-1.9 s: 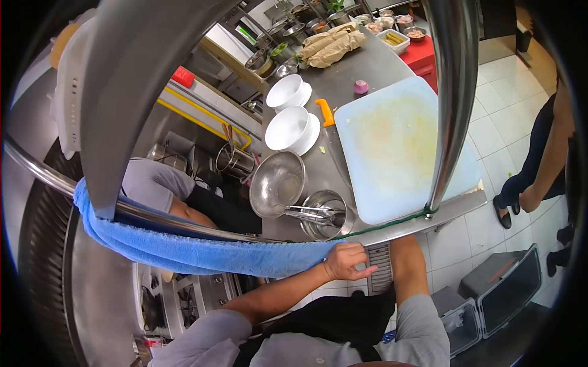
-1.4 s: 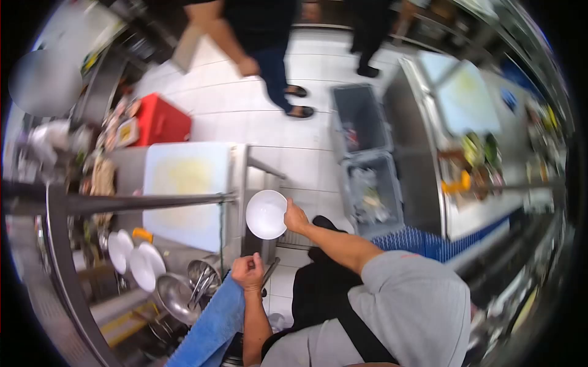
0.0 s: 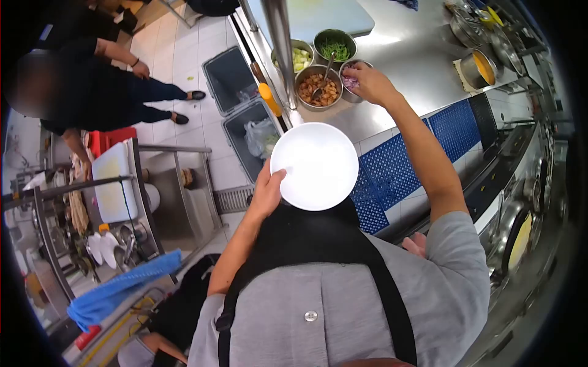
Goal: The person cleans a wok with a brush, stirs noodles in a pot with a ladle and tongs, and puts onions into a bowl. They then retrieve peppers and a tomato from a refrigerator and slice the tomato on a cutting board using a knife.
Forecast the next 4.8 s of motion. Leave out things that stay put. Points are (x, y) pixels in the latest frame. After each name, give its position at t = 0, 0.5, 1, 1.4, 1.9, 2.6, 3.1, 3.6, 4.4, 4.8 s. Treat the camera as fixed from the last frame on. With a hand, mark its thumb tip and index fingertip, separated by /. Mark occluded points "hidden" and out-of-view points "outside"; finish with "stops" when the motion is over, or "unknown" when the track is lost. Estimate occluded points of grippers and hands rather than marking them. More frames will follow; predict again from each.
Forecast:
white bowl: (314, 166) (344, 144) (357, 131) (366, 131) (401, 119) (403, 73) (403, 73) (403, 72) (411, 76) (411, 76)
handful of sliced red onion: hidden (351, 80) (378, 74) (363, 123) (387, 121) (398, 76) stops
left hand: (282, 171)/(284, 154) (317, 152)/(312, 136) (328, 138)/(325, 124) (333, 136)/(328, 121) (381, 117)/(374, 106) (390, 143)/(387, 142) (262, 229)/(257, 226) (238, 223)/(244, 199) (443, 362)/(448, 347) (449, 177)/(450, 175)
right hand: (354, 85)/(345, 73) (359, 81)/(350, 75) (370, 88)/(362, 79) (374, 117)/(370, 106) (406, 123)/(403, 113) (365, 80)/(355, 77) (400, 60)/(400, 58) (411, 69)/(419, 64) (376, 213)/(375, 212) (431, 191)/(428, 190)

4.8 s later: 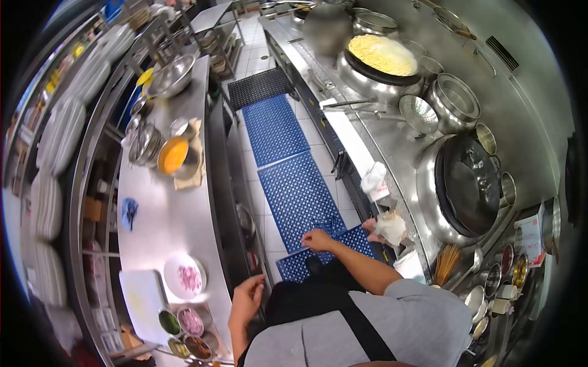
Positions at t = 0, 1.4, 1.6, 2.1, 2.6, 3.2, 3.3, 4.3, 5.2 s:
left hand: (261, 284)/(262, 276) (222, 42)/(222, 43) (216, 36)/(216, 37) (226, 3)/(227, 2) (218, 9)/(218, 9) outside outside outside outside
right hand: (302, 245)/(303, 243) (245, 25)/(244, 25) (236, 21)/(236, 22) (240, 10)/(240, 10) outside outside outside outside outside

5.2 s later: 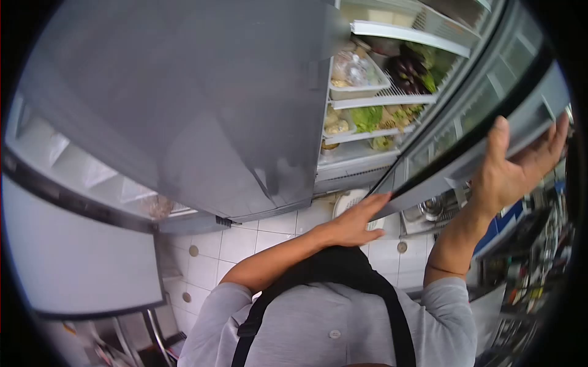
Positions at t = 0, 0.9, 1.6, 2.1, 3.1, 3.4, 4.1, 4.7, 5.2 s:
glass refrigerator door: (487, 124) (438, 83) stops
plastic tub of green peppers: hidden hidden hidden (366, 40) (361, 150) (349, 149) (350, 148) (354, 144) (366, 131)
left hand: (381, 226)/(389, 196) (314, 229)/(317, 227) (325, 208)/(330, 205) (374, 161)/(378, 154) (355, 159)/(339, 148) (346, 158)/(329, 150) (345, 155)/(330, 149) (349, 152)/(331, 146) (359, 138)/(340, 132)
right hand: (507, 119)/(558, 121) (397, 165)/(394, 164) (357, 45)/(356, 38) (385, 37)/(384, 33) (354, 39)/(353, 36) (350, 43)/(350, 40) (349, 42)/(350, 40) (344, 41)/(345, 39) (348, 34)/(349, 33)

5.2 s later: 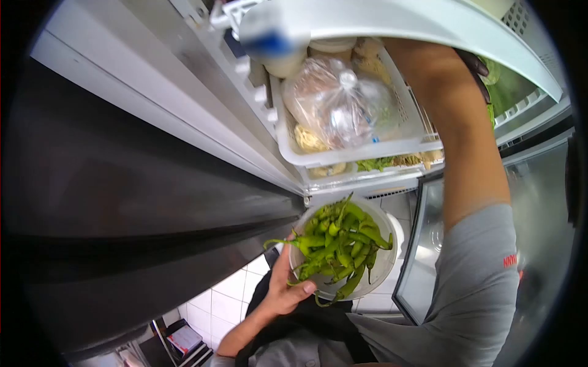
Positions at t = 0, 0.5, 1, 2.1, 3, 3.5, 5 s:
glass refrigerator door: (519, 239) (519, 239) (519, 239) (490, 303) (527, 126) (479, 124) hidden
plastic tub of green peppers: (343, 248) (420, 139) (351, 22) hidden hidden hidden hidden
red tomato: hidden (483, 187) hidden hidden hidden (438, 361) hidden
left hand: (313, 284)/(302, 231) (404, 163)/(380, 122) (325, 300)/(335, 279) (292, 284)/(292, 274) (331, 297)/(332, 277) (330, 232)/(337, 210) unknown
right hand: (348, 8)/(352, 6) (454, 190)/(467, 161) (378, 23)/(381, 3) (412, 329)/(416, 328) (383, 352)/(387, 347) (441, 361)/(443, 357) unknown

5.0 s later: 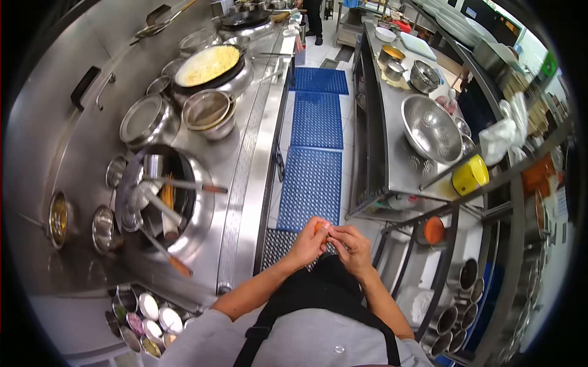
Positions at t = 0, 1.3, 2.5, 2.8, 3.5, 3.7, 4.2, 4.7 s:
red tomato: (322, 228) (300, 31) (288, 35) (288, 43) (303, 59) hidden hidden hidden
metal tongs: (271, 64) (271, 64) (271, 64) (266, 61) (242, 35) (234, 43) (216, 47) (208, 41)
left hand: (326, 223)/(330, 226) (295, 28)/(298, 30) (285, 33)/(284, 36) (284, 42)/(284, 44) (299, 58)/(300, 60) (309, 80)/(312, 80) (337, 96)/(340, 94) (328, 100)/(330, 97)
right hand: (332, 240)/(332, 232) (323, 16)/(323, 15) (282, 35)/(279, 37) (280, 51)/(268, 44) (252, 20)/(246, 23) (239, 27)/(235, 30) (218, 36)/(215, 39) (205, 33)/(202, 36)

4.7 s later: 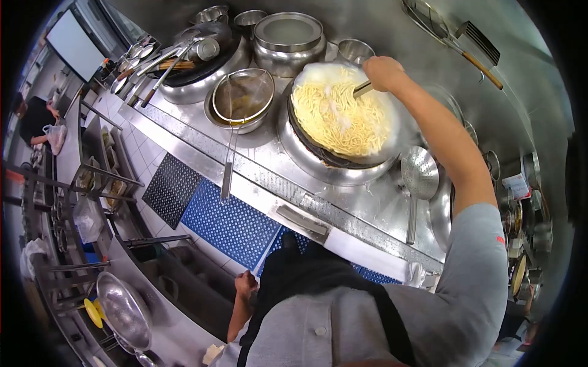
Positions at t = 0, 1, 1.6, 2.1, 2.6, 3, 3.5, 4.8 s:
red tomato: hidden hidden hidden (290, 260) (422, 294) (442, 331) (448, 353) outside
metal tongs: (364, 89) (383, 128) (364, 100) (393, 227) (434, 269) hidden hidden hidden
left hand: (248, 270)/(249, 275) (249, 273)/(251, 278) (248, 279)/(249, 283) (293, 249)/(297, 255) (426, 294)/(426, 289) (441, 333)/(443, 330) (446, 355)/(444, 356) outside
right hand: (376, 78)/(373, 75) (407, 124)/(407, 119) (387, 103)/(389, 97) (368, 245)/(380, 233) (392, 294)/(395, 286) (416, 336)/(418, 332) (401, 360)/(397, 361) outside

